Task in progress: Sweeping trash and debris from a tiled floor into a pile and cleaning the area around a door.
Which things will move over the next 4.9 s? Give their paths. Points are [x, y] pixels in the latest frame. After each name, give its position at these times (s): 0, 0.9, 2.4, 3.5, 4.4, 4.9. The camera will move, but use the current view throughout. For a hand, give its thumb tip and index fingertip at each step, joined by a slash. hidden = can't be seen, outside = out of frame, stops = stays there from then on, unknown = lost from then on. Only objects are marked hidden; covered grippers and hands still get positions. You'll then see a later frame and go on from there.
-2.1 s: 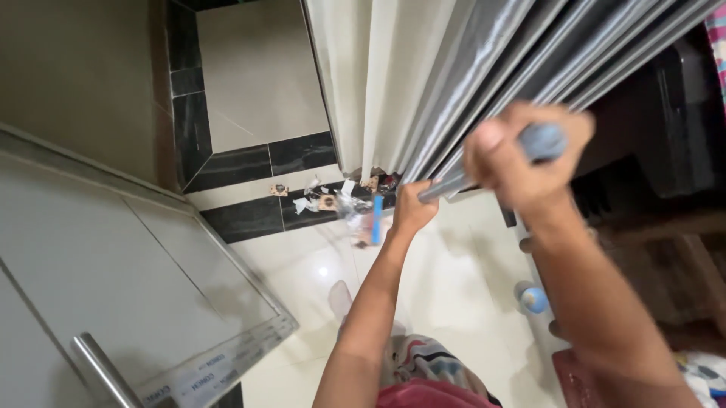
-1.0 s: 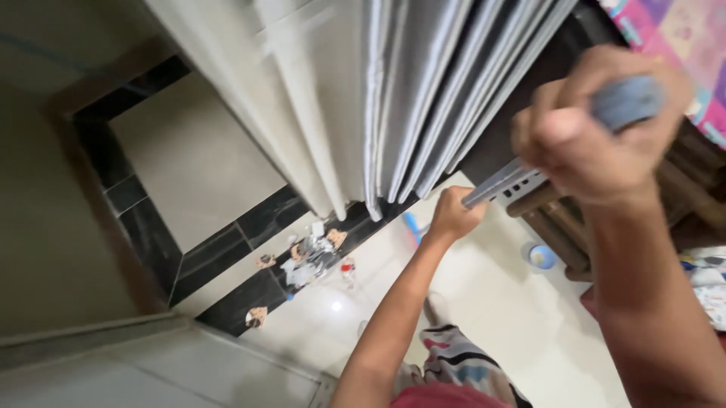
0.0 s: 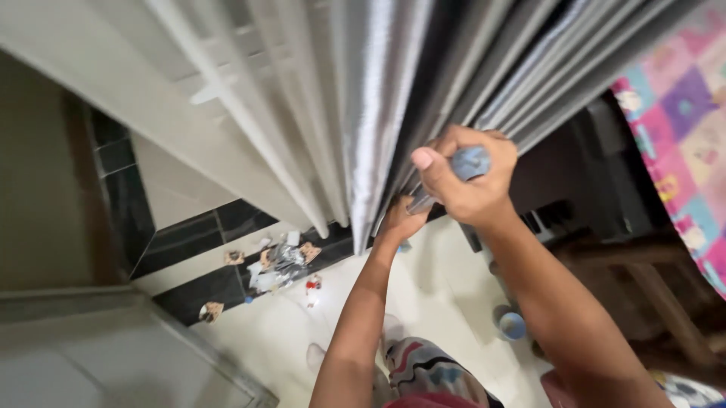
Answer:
broom with grey handle: [416, 205] [242, 275] [282, 303] [166, 290] [153, 330] [70, 266]
left hand: [433, 201]/[424, 205] [303, 244]/[300, 231] [303, 274]/[306, 277] [222, 254]/[230, 263] [213, 312]/[212, 305] [154, 255]/[151, 254]
right hand: [416, 151]/[439, 178] [62, 235]/[105, 260] [147, 271]/[211, 261] outside outside/[28, 303] outside

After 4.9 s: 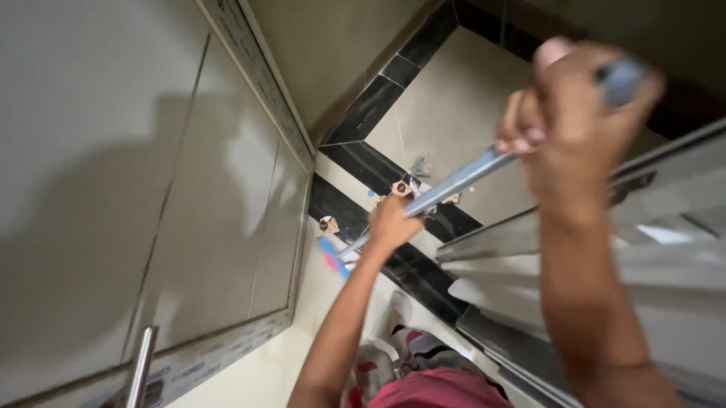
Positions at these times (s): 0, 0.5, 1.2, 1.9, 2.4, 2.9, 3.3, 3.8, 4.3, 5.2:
broom with grey handle: [417, 206] [448, 148] [513, 129] [518, 122] [470, 112] [448, 74] [444, 31] outside outside [383, 246]
left hand: [415, 217]/[410, 210] [449, 168]/[446, 170] [509, 157]/[505, 163] [520, 159]/[522, 158] [479, 151]/[479, 150] [448, 119]/[454, 116] [443, 74]/[437, 79] [489, 39]/[481, 52] [499, 36]/[498, 35] [383, 235]/[384, 229]
right hand: [536, 54]/[529, 118] [518, 18]/[536, 22] outside/[672, 10] outside/[641, 27] outside outside outside outside outside [260, 344]/[241, 368]

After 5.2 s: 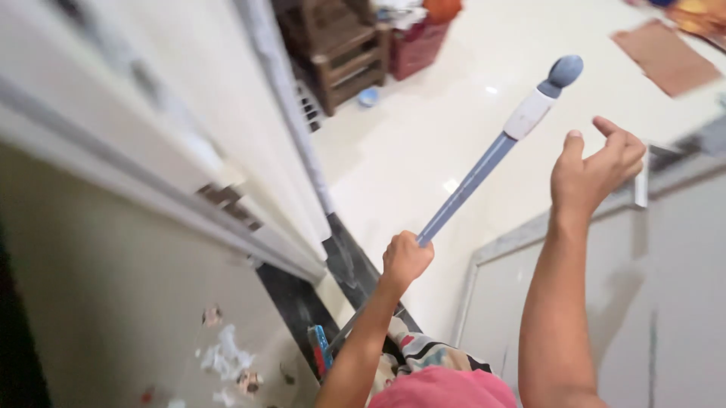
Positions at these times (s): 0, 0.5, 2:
broom with grey handle: [429, 232] [444, 229] [214, 369]
grey door with metal handle: [630, 289] [662, 282] [347, 301]
left hand: [427, 241]/[420, 251] [442, 237]/[433, 243] [214, 391]/outside
right hand: [575, 139]/[592, 124] [613, 153]/[619, 171] [241, 241]/[263, 229]

